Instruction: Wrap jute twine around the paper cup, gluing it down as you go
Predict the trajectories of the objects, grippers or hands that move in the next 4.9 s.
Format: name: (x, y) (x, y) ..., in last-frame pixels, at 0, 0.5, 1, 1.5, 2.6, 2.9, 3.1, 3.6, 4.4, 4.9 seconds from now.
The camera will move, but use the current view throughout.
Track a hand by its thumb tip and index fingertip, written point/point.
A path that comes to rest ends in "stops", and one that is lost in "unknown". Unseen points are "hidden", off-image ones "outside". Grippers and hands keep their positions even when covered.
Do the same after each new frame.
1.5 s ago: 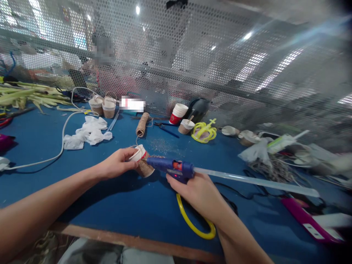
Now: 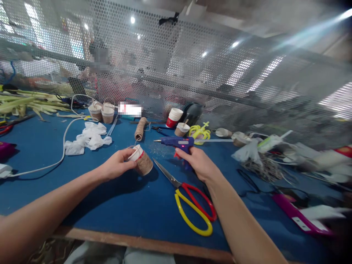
twine-wrapped paper cup: (142, 161) (142, 159) (145, 167) (148, 171) (149, 174) (149, 174) (149, 173) (148, 171) stops
blue hot glue gun: (177, 143) (162, 148) (165, 149) (168, 150) stops
jute twine strand: (133, 147) (120, 148) (143, 145) (155, 152) (156, 154) (156, 152) (156, 153) (155, 152) (150, 154) (152, 153)
left hand: (139, 164)/(143, 161) (137, 162)/(142, 160) (141, 169)/(145, 165) (142, 172)/(148, 166) (143, 173)/(150, 166) (143, 174)/(149, 169) (141, 174)/(147, 172) (145, 179)/(148, 166) (147, 176)/(145, 174) (144, 177)/(147, 173)
right hand: (174, 148)/(177, 154) (162, 142)/(166, 147) (145, 146)/(146, 147) (158, 152)/(156, 153) (158, 156)/(158, 159) (157, 156)/(158, 158) (157, 156)/(157, 158) (155, 155)/(156, 161) (151, 160)/(153, 163) (153, 157)/(155, 161)

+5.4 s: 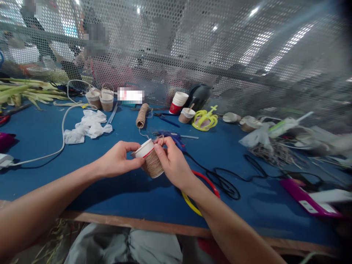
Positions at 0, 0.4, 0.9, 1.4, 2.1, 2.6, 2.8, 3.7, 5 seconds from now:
twine-wrapped paper cup: (150, 159) (149, 162) (150, 162) (151, 159) (147, 159) (149, 160) (153, 163) (163, 166) (148, 148)
blue hot glue gun: (173, 137) (173, 137) (173, 137) (173, 137) (173, 137) (173, 137) (173, 137) (173, 137) (180, 144)
jute twine strand: (155, 141) (153, 143) (153, 143) (157, 139) (153, 142) (152, 141) (152, 141) (142, 145) (137, 137)
left hand: (145, 160)/(147, 162) (140, 161)/(145, 165) (145, 157)/(146, 161) (129, 126)/(128, 136) (149, 161)/(149, 163) (147, 163)/(151, 164) (148, 164)/(151, 167) (152, 171)/(154, 175) (144, 151)/(147, 150)
right hand: (156, 145)/(157, 149) (154, 147)/(155, 151) (154, 146)/(155, 150) (157, 141)/(157, 147) (150, 150)/(152, 154) (152, 151)/(151, 153) (154, 146)/(153, 148) unknown

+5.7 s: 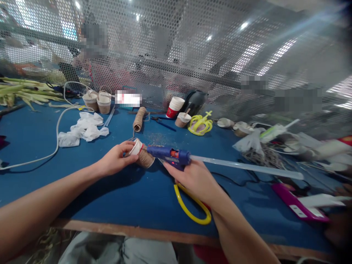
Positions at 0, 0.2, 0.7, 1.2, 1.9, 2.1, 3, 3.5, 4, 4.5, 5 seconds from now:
right hand: (167, 163)/(167, 167) (166, 163)/(167, 167) (167, 164)/(166, 168) (167, 164)/(166, 168) (168, 161)/(169, 168) (169, 162)/(165, 165) (169, 162)/(168, 168) (170, 160)/(173, 169) (170, 160)/(175, 169) (170, 161)/(174, 170) (170, 162)/(169, 167)

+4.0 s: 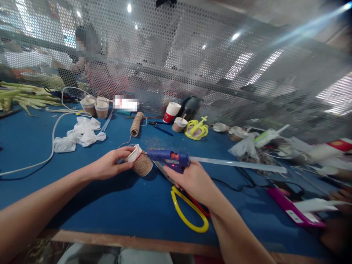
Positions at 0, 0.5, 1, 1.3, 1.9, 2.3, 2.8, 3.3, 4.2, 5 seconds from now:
blue hot glue gun: (171, 158) (171, 159) (171, 160) (170, 160) (170, 162) (166, 165) (168, 164) (171, 156) (171, 159) (168, 161)
right hand: (166, 166)/(171, 175) (166, 167)/(170, 176) (166, 168)/(165, 173) (167, 168)/(163, 170) (168, 169)/(163, 171) (164, 172)/(164, 177) (165, 171)/(163, 175) (165, 164)/(175, 176) (165, 168)/(174, 179) (164, 170)/(172, 180)

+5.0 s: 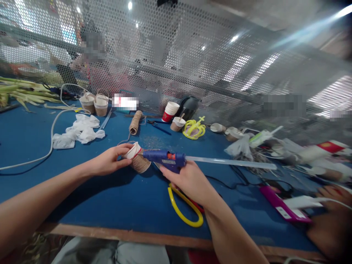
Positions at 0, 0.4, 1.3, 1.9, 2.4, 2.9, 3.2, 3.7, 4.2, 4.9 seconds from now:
twine-wrapped paper cup: (139, 159) (139, 158) (140, 167) stops
blue hot glue gun: (166, 158) (165, 157) (161, 139) (160, 140) stops
jute twine strand: (129, 143) (128, 143) (130, 146) (142, 140) (150, 148) (151, 149) (150, 148) (149, 144) (145, 152) (145, 151)
left hand: (134, 160)/(138, 161) (134, 160)/(137, 162) (134, 168)/(137, 169) (132, 165)/(134, 167) (133, 165)/(135, 167) (134, 166)/(139, 168) (133, 167)/(140, 168) (135, 170)/(137, 169) (141, 176)/(143, 171) (141, 176)/(143, 169)
right hand: (162, 167)/(170, 176) (161, 167)/(168, 176) (162, 140)/(167, 147) (142, 140)/(142, 143) (154, 142)/(154, 146) (153, 146)/(153, 150) (151, 148)/(151, 152) (150, 148)/(151, 155) (147, 153)/(148, 157) (147, 154)/(146, 158)

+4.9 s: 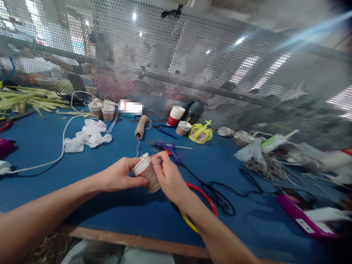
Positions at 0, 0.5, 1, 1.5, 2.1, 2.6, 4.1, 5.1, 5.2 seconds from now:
twine-wrapped paper cup: (149, 172) (148, 175) (149, 171) (143, 173) (152, 177) (158, 178) (147, 167) (147, 164) (147, 164)
blue hot glue gun: (167, 147) (167, 147) (167, 147) (167, 147) (167, 147) (167, 147) (177, 166) stops
jute twine strand: (151, 156) (153, 155) (154, 150) (147, 159) (143, 153) (133, 163) (131, 155) stops
left hand: (148, 182)/(150, 174) (136, 145)/(131, 154) (141, 154)/(139, 155) (144, 170)/(144, 172) (149, 178)/(150, 178) (152, 180)/(156, 181) (144, 166)/(150, 164) stops
right hand: (154, 159)/(153, 163) (154, 157)/(155, 162) (155, 155)/(156, 161) (147, 163)/(148, 166) (137, 146)/(138, 151) (151, 136)/(150, 142) (173, 175)/(175, 182) (174, 175)/(171, 177) (174, 175)/(171, 177)

